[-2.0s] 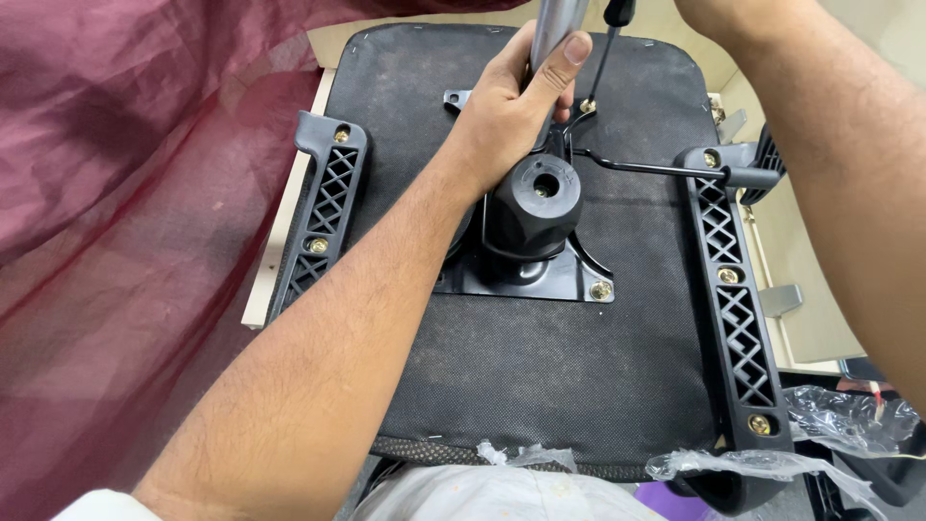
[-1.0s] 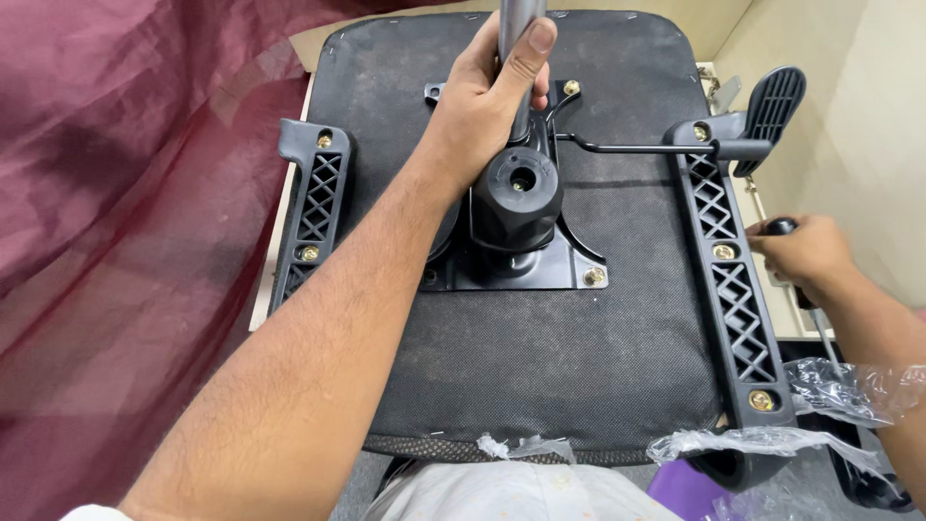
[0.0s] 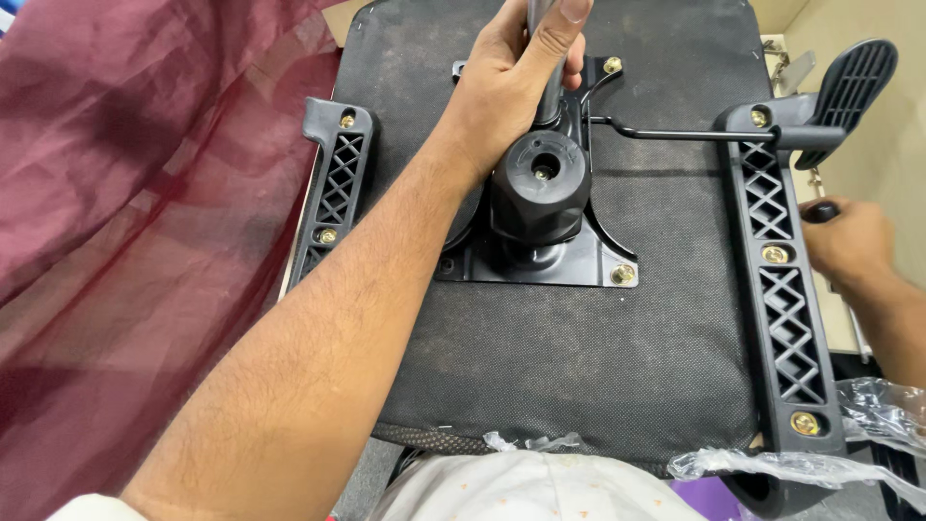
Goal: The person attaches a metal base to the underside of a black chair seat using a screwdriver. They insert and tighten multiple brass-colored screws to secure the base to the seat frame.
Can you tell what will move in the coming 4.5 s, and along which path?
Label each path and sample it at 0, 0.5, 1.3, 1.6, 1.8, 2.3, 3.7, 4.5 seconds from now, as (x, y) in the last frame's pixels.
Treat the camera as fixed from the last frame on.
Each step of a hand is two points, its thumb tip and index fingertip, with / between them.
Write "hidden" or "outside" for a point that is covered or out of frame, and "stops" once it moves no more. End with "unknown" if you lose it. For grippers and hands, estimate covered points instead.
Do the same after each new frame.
black-handled screwdriver: (836, 275) outside (830, 113) (785, 188) (779, 195) (774, 205) outside (721, 132)
brass screw with washer: hidden outside (698, 68) (717, 58) (716, 60) (658, 68) (453, 68) (444, 54)
left hand: (570, 20)/(582, 42) outside (664, 83)/(698, 53) (666, 86)/(699, 51) (667, 88)/(702, 53) (628, 74)/(671, 63) (450, 55)/(454, 59) (441, 42)/(447, 49)
right hand: (792, 224)/(801, 227) outside (707, 91)/outside (705, 81)/(751, 37) (711, 87)/(753, 19) (731, 84)/(810, 6) outside (598, 25)/(612, 35)

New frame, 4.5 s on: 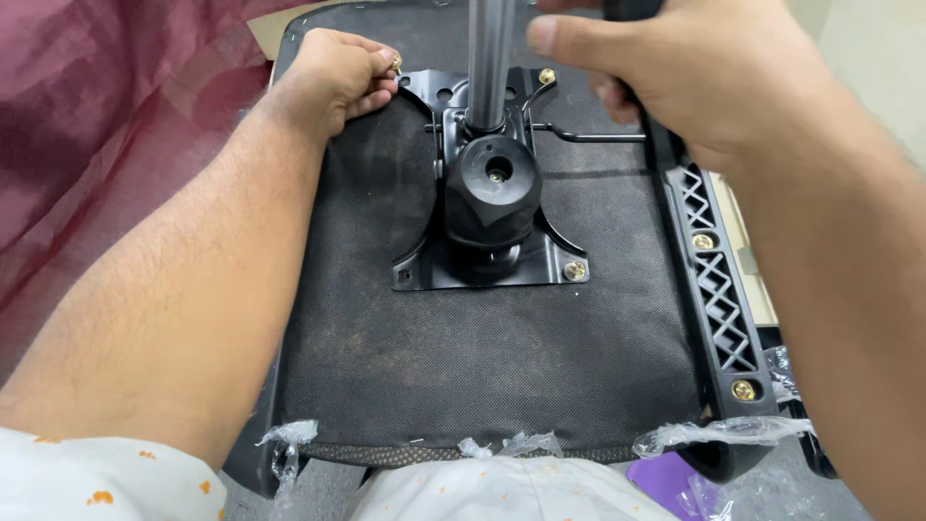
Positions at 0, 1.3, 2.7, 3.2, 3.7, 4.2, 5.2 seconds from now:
black-handled screwdriver: (660, 137) (583, 117) (590, 115) stops
brass screw with washer: (395, 64) (400, 68) (407, 72) (413, 75) hidden hidden (416, 75)
left hand: (392, 52)/(398, 59) (405, 52)/(407, 62) (412, 62)/(397, 62) (418, 63)/(399, 60) (422, 66)/(407, 62) (417, 69)/(405, 66) (412, 64)/(412, 47)
right hand: (553, 39)/(563, 50) (464, 18)/(497, 37) (468, 18)/(511, 49) (466, 12)/(496, 38) (471, 14)/(508, 48) (467, 12)/(497, 41) (471, 16)/(511, 43)

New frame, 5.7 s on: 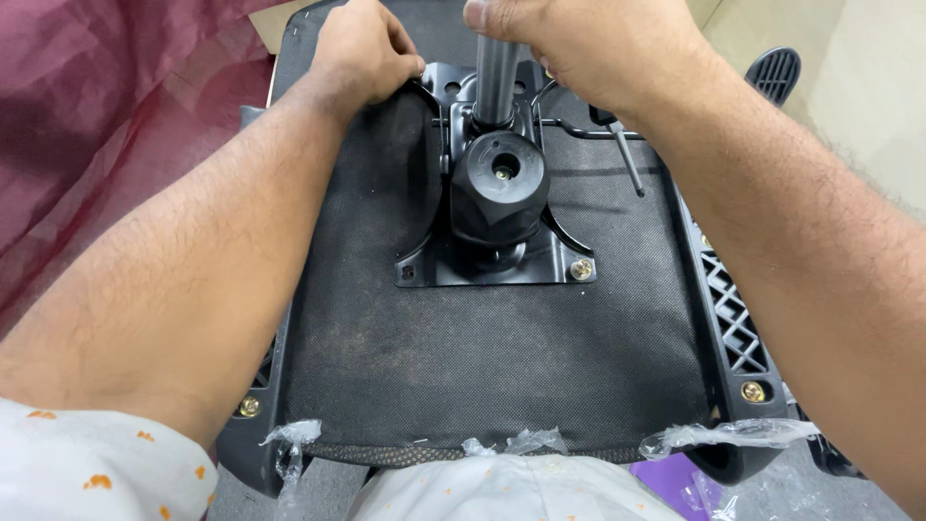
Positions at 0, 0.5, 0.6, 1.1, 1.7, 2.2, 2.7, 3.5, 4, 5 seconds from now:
black-handled screwdriver: (603, 114) (604, 108) (604, 110) (608, 107) (725, 231) (769, 278) (794, 295) (905, 367) (769, 413) (742, 379)
brass screw with washer: hidden hidden hidden hidden hidden hidden hidden (806, 254) (596, 351) (401, 294)
left hand: (414, 68)/(408, 60) (409, 46)/(401, 43) (417, 58)/(399, 56) (418, 23)/outside (515, 57)/(519, 6) (494, 76)/(502, 79) (429, 163)/(418, 119) (809, 372)/(789, 316) (588, 369)/(582, 333) (396, 294)/(399, 286)
right hand: (478, 11)/(509, 33) (473, 4)/(509, 26) (472, 2)/(510, 30) (476, 0)/(492, 17) (870, 72)/(823, 110) (723, 253)/(732, 244) (700, 257)/(712, 257) (800, 286)/(833, 249) (668, 407)/(654, 358) (660, 393)/(652, 339)

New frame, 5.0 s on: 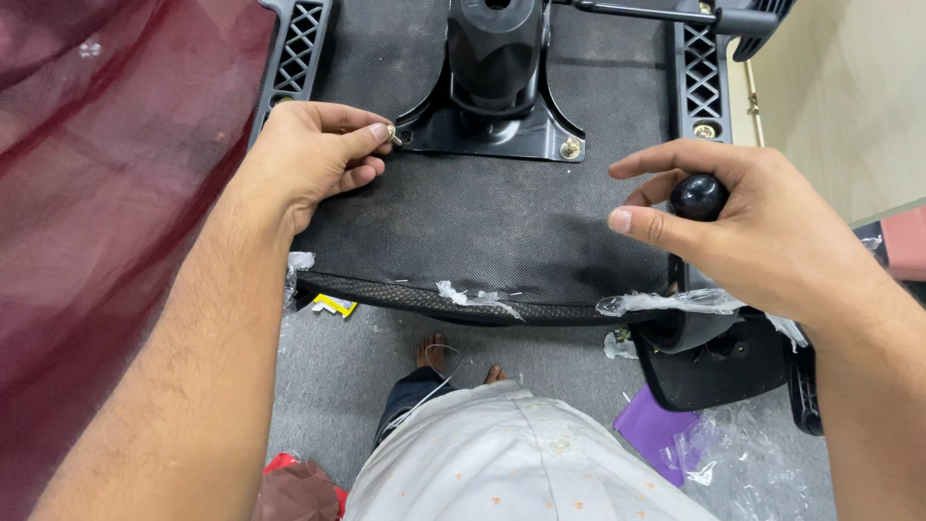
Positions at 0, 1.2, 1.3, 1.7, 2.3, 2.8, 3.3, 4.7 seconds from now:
black-handled screwdriver: (697, 214) (678, 204) (679, 204) (652, 127) outside outside outside hidden
brass screw with washer: (392, 133) (408, 133) (409, 134) (409, 133) (407, 128) (404, 120) (407, 124) (413, 130)
left hand: (387, 129)/(392, 128) (401, 125)/(400, 114) (401, 128)/(402, 114) (403, 124)/(402, 114) (401, 125)/(403, 112) (409, 130)/(397, 121) (410, 124)/(392, 124) (413, 131)/(407, 119)
right hand: (617, 223)/(622, 184) (604, 208)/(606, 175) (604, 207)/(606, 173) (569, 146)/(581, 104) (465, 49)/(538, 1) (472, 54)/(564, 22) (468, 55)/(550, 16) unknown

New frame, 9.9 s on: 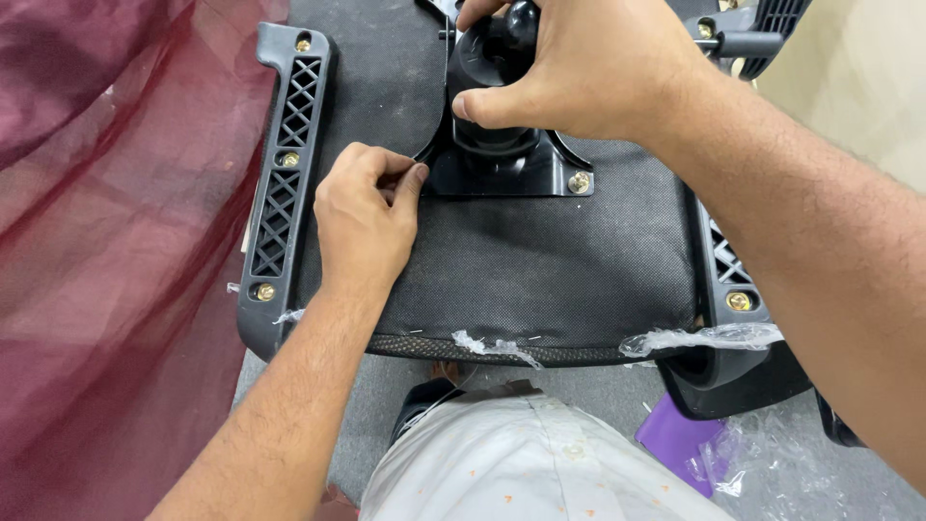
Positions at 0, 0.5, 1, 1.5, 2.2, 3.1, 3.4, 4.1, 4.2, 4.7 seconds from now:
black-handled screwdriver: (522, 26) (521, 21) (518, 20) (543, 35) (683, 5) outside outside outside outside outside
left hand: (422, 167)/(407, 173) (415, 169)/(399, 174) (417, 171)/(399, 182) (421, 171)/(401, 171) (421, 166)/(404, 166) (428, 164)/(409, 161) (424, 165)/(412, 154) (415, 167)/(400, 159) (420, 171)/(397, 174) (419, 169)/(396, 176)
right hand: (470, 108)/(482, 23) (466, 110)/(478, 19) (465, 103)/(479, 18) (457, 112)/(482, 3) (481, 155)/(457, 45) (526, 129)/(452, 65) (526, 132)/(458, 69) (520, 130)/(450, 62) (518, 131)/(449, 62) (509, 127)/(445, 63)

